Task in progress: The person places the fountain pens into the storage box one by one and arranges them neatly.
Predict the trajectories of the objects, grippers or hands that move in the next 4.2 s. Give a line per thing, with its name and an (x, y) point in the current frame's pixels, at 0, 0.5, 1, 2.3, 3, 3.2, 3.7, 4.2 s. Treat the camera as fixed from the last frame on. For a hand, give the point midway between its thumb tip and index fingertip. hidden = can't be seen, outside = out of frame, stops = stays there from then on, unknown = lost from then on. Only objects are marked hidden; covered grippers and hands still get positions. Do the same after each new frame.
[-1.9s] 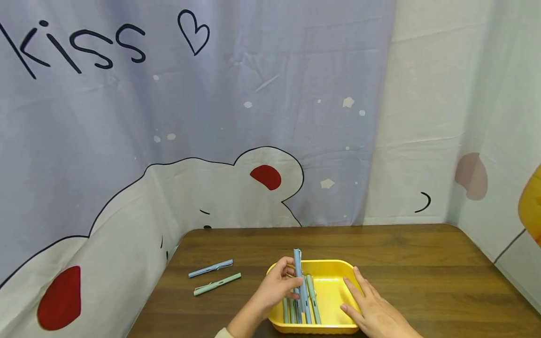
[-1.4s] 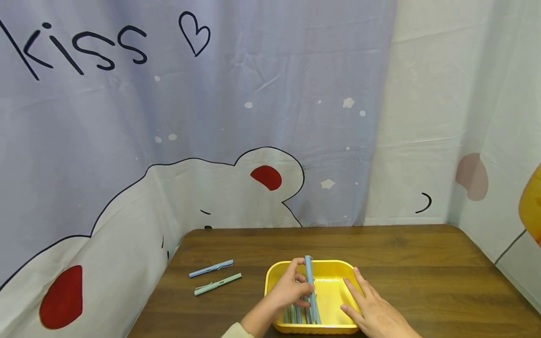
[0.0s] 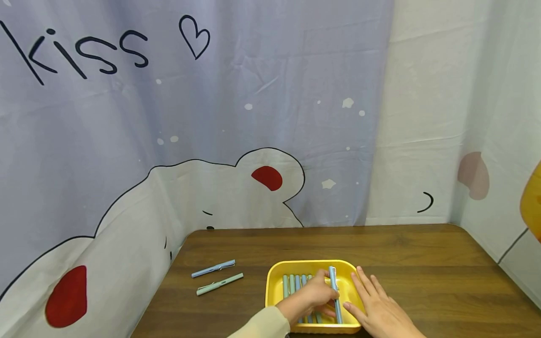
left hand: (333, 284) (339, 287) (340, 292) (340, 301) (319, 274) (310, 269) (281, 262) (246, 270)

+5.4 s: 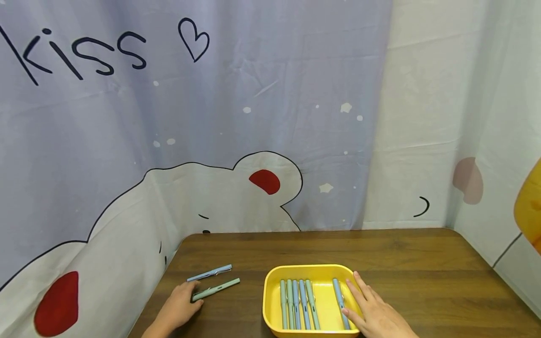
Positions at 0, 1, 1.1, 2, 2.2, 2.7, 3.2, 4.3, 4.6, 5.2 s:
green fountain pen: (216, 289) (218, 296) (218, 296) (216, 299) (216, 300) (215, 300) (217, 301) (253, 283) (263, 284) (286, 285)
left hand: (201, 291) (204, 289) (204, 286) (216, 288) (217, 286) (217, 287) (221, 289) (253, 266) (262, 265) (284, 267)

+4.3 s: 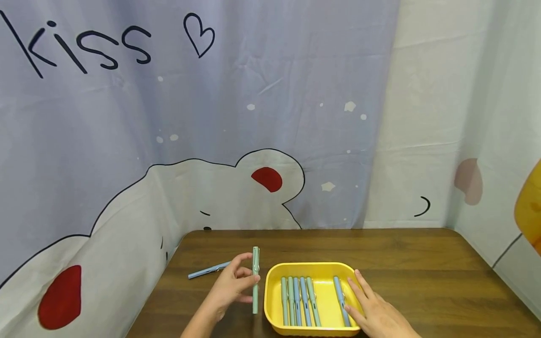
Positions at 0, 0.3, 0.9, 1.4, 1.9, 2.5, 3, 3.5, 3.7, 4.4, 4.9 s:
green fountain pen: (255, 280) (266, 281) (289, 282) (304, 284) (313, 289) (322, 295) (329, 298) (332, 301) stops
left hand: (255, 263) (265, 262) (286, 265) (300, 267) (309, 271) (319, 278) (326, 284) (329, 287) (329, 288) (326, 286) (323, 283)

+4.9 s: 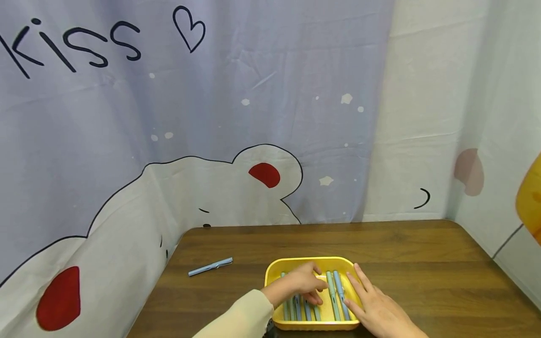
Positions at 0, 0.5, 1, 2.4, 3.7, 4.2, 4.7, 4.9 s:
blue fountain pen: (211, 267) (211, 267) (211, 267) (212, 266) (214, 268) (219, 266) (225, 261) (229, 263)
left hand: (322, 278) (300, 261) (270, 260) (218, 261) (216, 266) (221, 259) (226, 252) (229, 251)

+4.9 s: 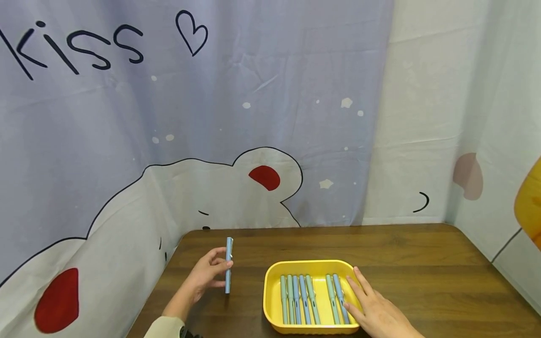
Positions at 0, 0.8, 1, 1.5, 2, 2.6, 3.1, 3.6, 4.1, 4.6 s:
blue fountain pen: (228, 265) (252, 271) (257, 273) (274, 276) (294, 286) (305, 291) (311, 292) (317, 292) (322, 295) (322, 297)
left hand: (229, 253) (253, 258) (259, 260) (275, 263) (296, 276) (306, 282) (311, 283) (315, 282) (319, 288) (322, 295)

